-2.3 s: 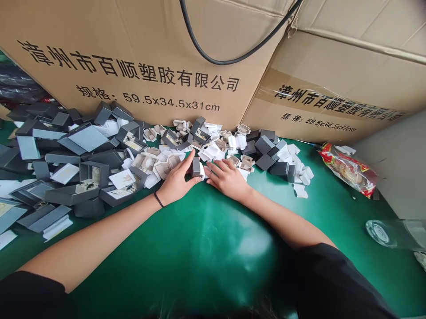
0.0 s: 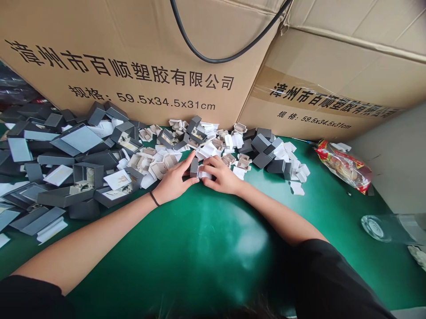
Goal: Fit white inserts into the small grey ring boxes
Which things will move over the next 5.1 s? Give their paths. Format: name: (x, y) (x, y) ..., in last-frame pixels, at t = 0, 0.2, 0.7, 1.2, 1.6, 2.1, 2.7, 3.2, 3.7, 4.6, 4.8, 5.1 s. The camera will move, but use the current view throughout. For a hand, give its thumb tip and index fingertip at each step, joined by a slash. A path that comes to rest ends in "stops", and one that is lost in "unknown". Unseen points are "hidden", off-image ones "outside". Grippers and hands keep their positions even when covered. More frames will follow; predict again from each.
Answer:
small grey ring box: (197, 168) (198, 169) (196, 169) (198, 170) (197, 170) (198, 171) (197, 171) (199, 177) (202, 179) (204, 176) (204, 176) (200, 171)
left hand: (198, 178)/(195, 150) (198, 179)/(196, 150) (197, 179)/(197, 151) (199, 180)/(199, 153) (199, 180)/(199, 153) (198, 181)/(198, 153) (198, 181)/(199, 156) (197, 185)/(198, 168) (196, 186)/(207, 175) (197, 183)/(205, 172) (198, 183)/(205, 172) (197, 181)/(198, 162)
right hand: (204, 178)/(198, 174) (203, 181)/(199, 177) (203, 181)/(200, 180) (201, 183)/(201, 184) (202, 183)/(201, 185) (205, 186)/(202, 183) (207, 185)/(197, 182) (211, 169)/(207, 163) (208, 172)/(205, 169) (205, 179)/(203, 164) (204, 177)/(203, 164) (207, 176)/(203, 160)

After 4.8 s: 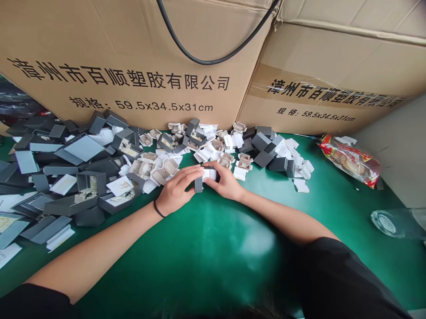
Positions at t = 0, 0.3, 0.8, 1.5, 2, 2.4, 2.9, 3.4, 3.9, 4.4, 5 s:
small grey ring box: (204, 178) (201, 174) (202, 173) (200, 172) (198, 175) (202, 173) (201, 174) (204, 174) (201, 174) (199, 175) (194, 181)
white ring box insert: (210, 175) (207, 171) (207, 172) (202, 180) (201, 182) (203, 180) (202, 181) (203, 181) (201, 181) (202, 182) (198, 188)
left hand: (199, 186)/(206, 174) (198, 183)/(198, 165) (198, 183)/(198, 163) (194, 173)/(193, 160) (197, 175)/(198, 168) (199, 175)/(200, 168) (199, 178)/(199, 171) (198, 176)/(200, 169) (198, 176)/(198, 169) (200, 176)/(198, 170) (195, 174)/(191, 171)
right hand: (205, 179)/(203, 166) (208, 177)/(204, 161) (207, 176)/(203, 164) (203, 173)/(203, 175) (204, 173)/(206, 174) (205, 171)/(207, 172) (204, 172)/(206, 173) (204, 173)/(208, 174) (204, 174)/(205, 173) (202, 177)/(207, 174) (199, 184)/(203, 181)

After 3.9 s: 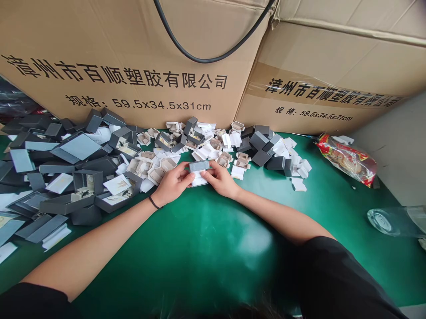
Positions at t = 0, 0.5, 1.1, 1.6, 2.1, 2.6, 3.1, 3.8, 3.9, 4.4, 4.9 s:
small grey ring box: (199, 173) (197, 173) (191, 180) (192, 181) (200, 175) (206, 183) (206, 186) (204, 191) (203, 190) (199, 176) (199, 165)
left hand: (196, 175)/(196, 168) (197, 175)/(196, 169) (193, 173)/(189, 170) (193, 174)/(189, 172) (196, 184)/(198, 162) (197, 187)/(207, 178) (196, 191)/(211, 187) (195, 191)/(211, 192) (194, 189)/(211, 191) (192, 182)/(207, 172) (191, 176)/(203, 162)
right hand: (201, 173)/(203, 172) (200, 176)/(205, 173) (197, 183)/(200, 180) (198, 183)/(201, 182) (204, 174)/(203, 176) (198, 185)/(202, 183) (199, 188)/(203, 187) (201, 192)/(199, 188) (200, 191)/(200, 187) (203, 177)/(205, 173) (196, 179)/(196, 167)

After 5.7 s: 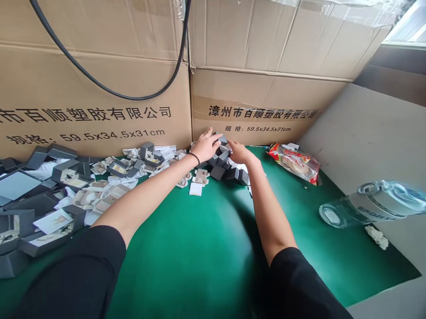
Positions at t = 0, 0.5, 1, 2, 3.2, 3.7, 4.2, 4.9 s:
small grey ring box: (222, 142) (212, 145) stops
small grey ring box: (118, 168) (118, 168) (118, 168) (125, 191) (133, 199) stops
white ring box insert: hidden hidden hidden hidden (152, 179) (148, 198) (146, 197) (150, 201)
left hand: (219, 142)/(222, 134) (158, 210)/(170, 206) (133, 207)/(144, 202) (91, 192)/(119, 186) (114, 191)/(135, 186) (113, 193)/(133, 190) (111, 194)/(130, 188) (114, 191)/(134, 188)
right hand: (234, 153)/(228, 139) (183, 154)/(194, 172) (145, 189)/(142, 187) (144, 183)/(143, 184) (159, 190)/(154, 189) (149, 195)/(148, 189) (149, 197)/(147, 194) (146, 201)/(150, 198)

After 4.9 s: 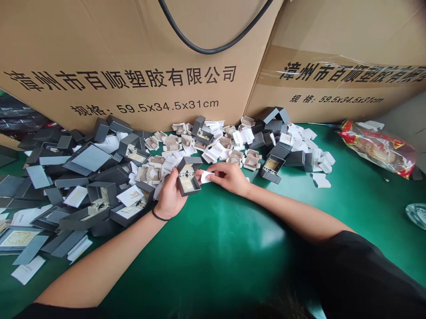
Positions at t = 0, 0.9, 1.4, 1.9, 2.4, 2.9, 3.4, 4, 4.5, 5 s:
small grey ring box: (188, 176) (200, 176) (197, 174) (202, 177) (202, 178) (201, 177) (198, 176) (198, 176) (196, 175) (197, 181)
white ring box insert: (207, 177) (200, 174) (196, 172) (200, 176) (200, 178) (200, 176) (197, 176) (195, 175) (194, 174) (195, 180)
left hand: (177, 166)/(193, 164) (189, 169)/(199, 162) (186, 168)/(198, 162) (193, 171)/(200, 163) (194, 172)/(201, 165) (193, 170)/(202, 163) (190, 167)/(200, 162) (188, 168)/(196, 160) (185, 167)/(196, 163) (185, 171)/(198, 169)
right hand: (206, 177)/(207, 174) (203, 177)/(200, 169) (204, 180)/(203, 176) (206, 178)/(211, 183) (207, 180)/(210, 184) (214, 185)/(207, 189) (210, 178)/(198, 170) (211, 179)/(195, 169) (211, 175)/(201, 169) (208, 163)/(204, 158)

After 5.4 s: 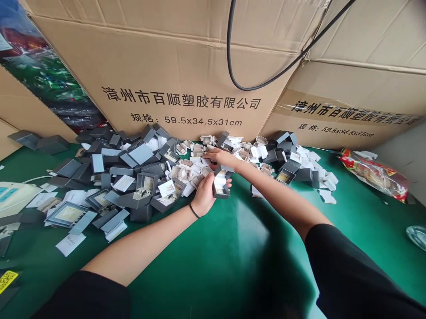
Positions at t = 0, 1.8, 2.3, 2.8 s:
small grey ring box: (222, 182) (223, 182) (223, 181) (221, 171)

